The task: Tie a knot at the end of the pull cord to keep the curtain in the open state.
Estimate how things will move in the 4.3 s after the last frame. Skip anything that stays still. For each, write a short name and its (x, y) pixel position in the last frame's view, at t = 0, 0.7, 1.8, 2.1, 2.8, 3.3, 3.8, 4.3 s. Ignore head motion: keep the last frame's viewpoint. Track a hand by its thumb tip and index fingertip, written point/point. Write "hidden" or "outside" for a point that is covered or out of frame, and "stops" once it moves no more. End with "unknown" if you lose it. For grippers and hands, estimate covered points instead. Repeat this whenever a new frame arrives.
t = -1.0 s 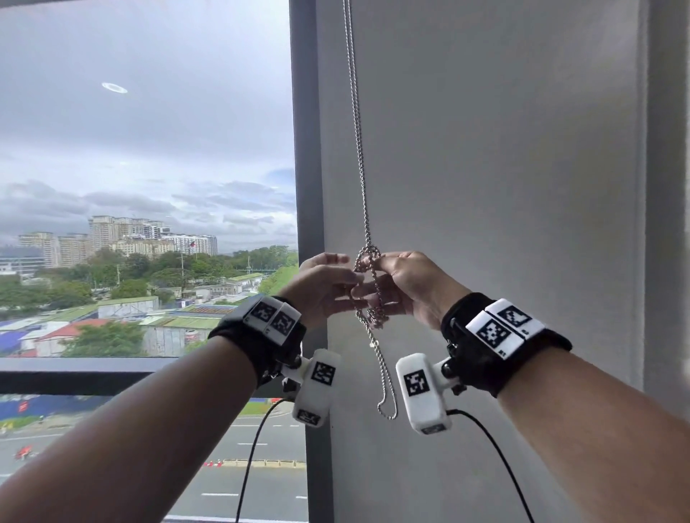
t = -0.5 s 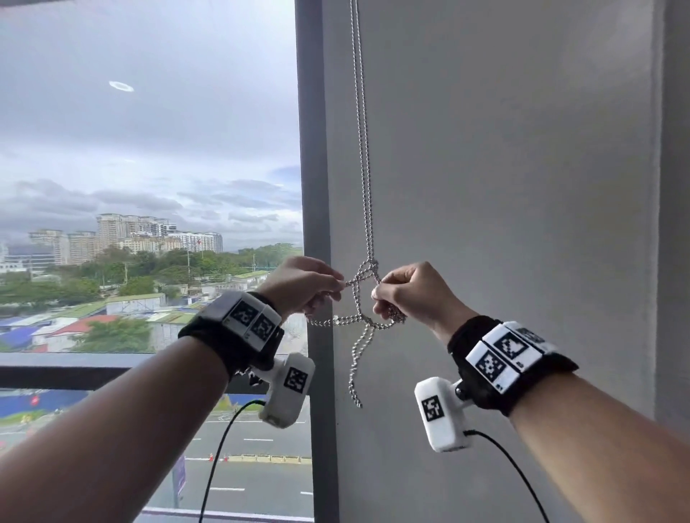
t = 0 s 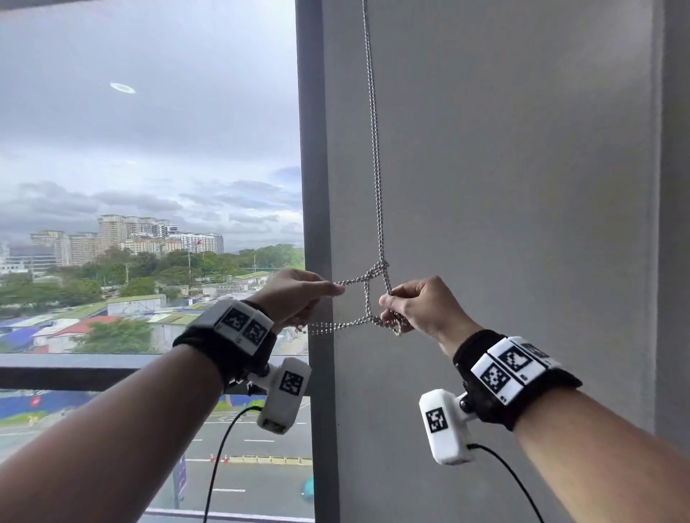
silver beaded curtain pull cord: (379, 270) (383, 267) (381, 304) (387, 306) (389, 311) (388, 316) (376, 318) (356, 311)
left hand: (342, 290)/(329, 298) (327, 270)/(314, 297) (374, 324)/(376, 315) (384, 340)/(376, 338) (384, 305)/(377, 324) (382, 324)/(387, 332) (385, 354)/(393, 361) (369, 371)/(374, 376)
right hand: (381, 298)/(382, 303) (384, 298)/(384, 304) (372, 305)/(372, 313) (386, 308)/(382, 322) (383, 319)/(392, 306) (390, 338)/(393, 324) (383, 342)/(382, 347) (353, 355)/(356, 355)

